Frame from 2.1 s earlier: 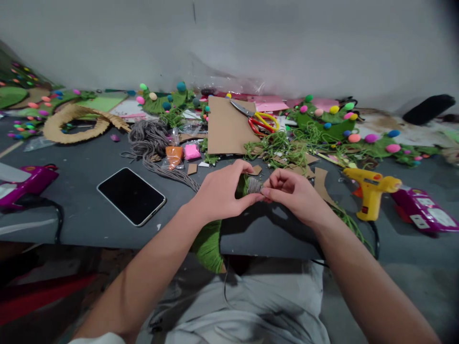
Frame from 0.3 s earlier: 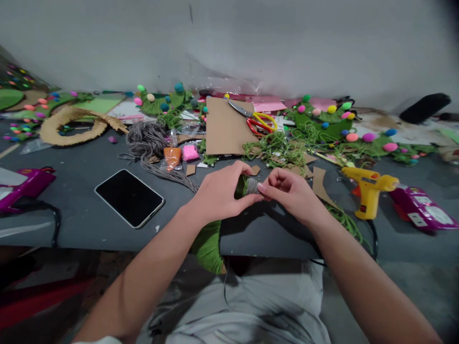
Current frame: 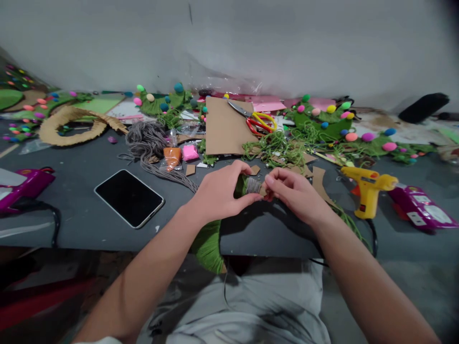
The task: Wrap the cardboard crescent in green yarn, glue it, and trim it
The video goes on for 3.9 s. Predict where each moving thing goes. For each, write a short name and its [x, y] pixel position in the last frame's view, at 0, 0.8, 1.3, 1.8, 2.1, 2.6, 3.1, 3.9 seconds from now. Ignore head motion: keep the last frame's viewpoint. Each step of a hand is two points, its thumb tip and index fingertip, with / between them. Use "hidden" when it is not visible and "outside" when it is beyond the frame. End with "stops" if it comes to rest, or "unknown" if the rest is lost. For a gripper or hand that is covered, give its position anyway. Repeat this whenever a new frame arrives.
green yarn-wrapped cardboard crescent: [210, 227] [211, 227] [208, 228] [193, 237] [211, 208] [212, 213] stops
left hand: [260, 197]/[248, 174] [262, 197]/[249, 175] [260, 197]/[248, 175] [243, 201]/[238, 177] [214, 179]/[211, 158] [186, 182]/[192, 187] [184, 181]/[191, 184] [182, 182]/[189, 177]
right hand: [265, 179]/[269, 188] [260, 186]/[273, 185] [278, 165]/[279, 179] [244, 189]/[244, 184] [244, 178]/[244, 169] [206, 193]/[203, 191] [196, 183]/[198, 184] [204, 187]/[204, 189]

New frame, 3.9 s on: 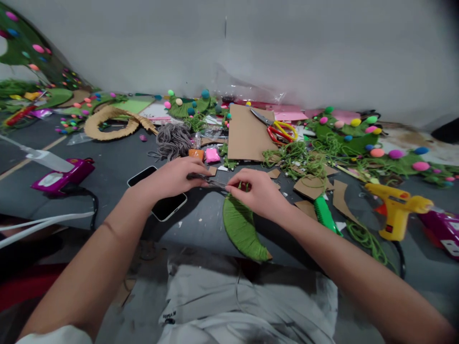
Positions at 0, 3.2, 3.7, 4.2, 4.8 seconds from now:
left hand: [208, 183]/[213, 178] [178, 161]/[180, 155] [181, 162]/[179, 157] [179, 162]/[178, 158] [174, 163]/[177, 158]

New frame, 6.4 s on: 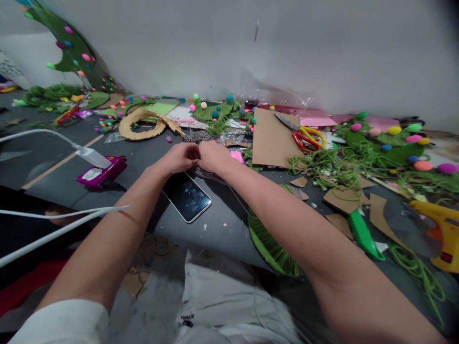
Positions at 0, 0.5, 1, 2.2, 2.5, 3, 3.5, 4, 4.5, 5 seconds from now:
green yarn-wrapped cardboard crescent: [263, 227] [263, 227] [263, 227] [263, 227] [263, 227] [255, 218] [245, 177] [274, 213] [272, 221] [273, 215]
long gray yarn strand: [251, 201] [240, 198] [290, 215] [332, 239] [345, 246] [327, 237] [350, 252] stops
right hand: [201, 162]/[200, 153] [201, 157]/[200, 160] [226, 155]/[232, 161] unknown

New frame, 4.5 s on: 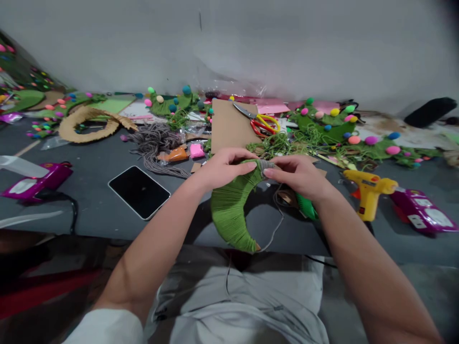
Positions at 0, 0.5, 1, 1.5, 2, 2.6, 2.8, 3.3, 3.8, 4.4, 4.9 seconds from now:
green yarn-wrapped cardboard crescent: [229, 204] [230, 199] [233, 194] [229, 194] [229, 197] [229, 200] [228, 200] [229, 205] [250, 210] [241, 208] [249, 204]
left hand: [260, 165]/[261, 163] [254, 157]/[254, 163] [251, 153]/[252, 153] [247, 153]/[249, 151] [254, 156]/[252, 158] [263, 173]/[255, 160] [263, 177]/[254, 156] [262, 187]/[257, 157] [261, 163]/[263, 153] [264, 166]/[279, 157] [264, 177]/[259, 175]
right hand: [265, 177]/[264, 176] [263, 180]/[257, 171] [258, 179]/[258, 177] [323, 144]/[309, 156] [277, 157]/[274, 154] [269, 167]/[265, 165] [266, 167]/[264, 166] [276, 160]/[271, 157] [274, 165]/[267, 155] [266, 170]/[262, 167] [267, 165]/[267, 158]

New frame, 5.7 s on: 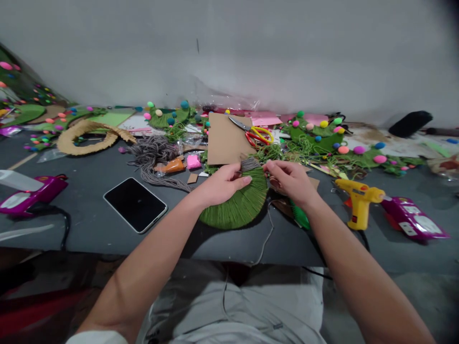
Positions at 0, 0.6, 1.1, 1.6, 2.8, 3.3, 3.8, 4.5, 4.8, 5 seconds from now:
green yarn-wrapped cardboard crescent: [244, 205] [244, 187] [260, 157] [251, 169] [240, 185] [242, 185] [239, 182] [235, 166] [237, 167] [242, 174]
left hand: [257, 180]/[259, 177] [252, 173]/[253, 167] [254, 168]/[251, 168] [231, 157]/[215, 130] [251, 182]/[249, 166] [252, 182]/[250, 164] [250, 176]/[251, 166] [231, 159]/[234, 153] [233, 160]/[237, 154] [239, 166]/[244, 160]
right hand: [267, 163]/[263, 174] [264, 166]/[271, 179] [296, 142]/[301, 161] [270, 161]/[281, 172] [261, 170]/[255, 170] [260, 167]/[256, 168] [257, 172]/[251, 171] [257, 172]/[257, 175] [256, 174]/[255, 175] [254, 186]/[253, 191]

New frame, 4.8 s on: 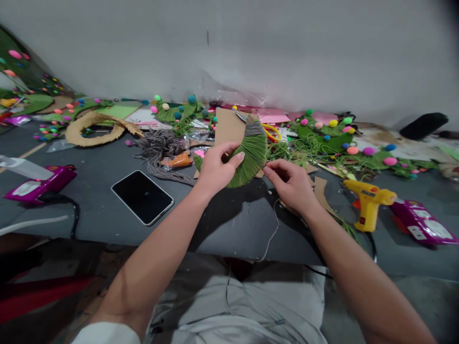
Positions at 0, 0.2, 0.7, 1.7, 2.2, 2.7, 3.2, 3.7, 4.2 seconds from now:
green yarn-wrapped cardboard crescent: [245, 163] [251, 171] [254, 222] [242, 171] [252, 179] [253, 224] [243, 193] [241, 166] [237, 161]
long gray yarn strand: [278, 226] [277, 225] [266, 236] [273, 227] [273, 231] [270, 248] [276, 230] [271, 227] [271, 227]
left hand: [242, 156]/[245, 150] [248, 162]/[252, 156] [259, 211]/[264, 209] [241, 159]/[241, 155] [253, 167]/[254, 163] [259, 212]/[261, 211] [251, 181]/[251, 181] [240, 154]/[241, 152] [235, 146]/[236, 143]
right hand: [265, 170]/[263, 172] [262, 183]/[260, 187] [270, 194]/[266, 195] [262, 181]/[259, 188] [263, 191]/[265, 196] [266, 201]/[268, 205] [261, 180]/[264, 182] [257, 175]/[256, 183] [261, 176]/[259, 185]

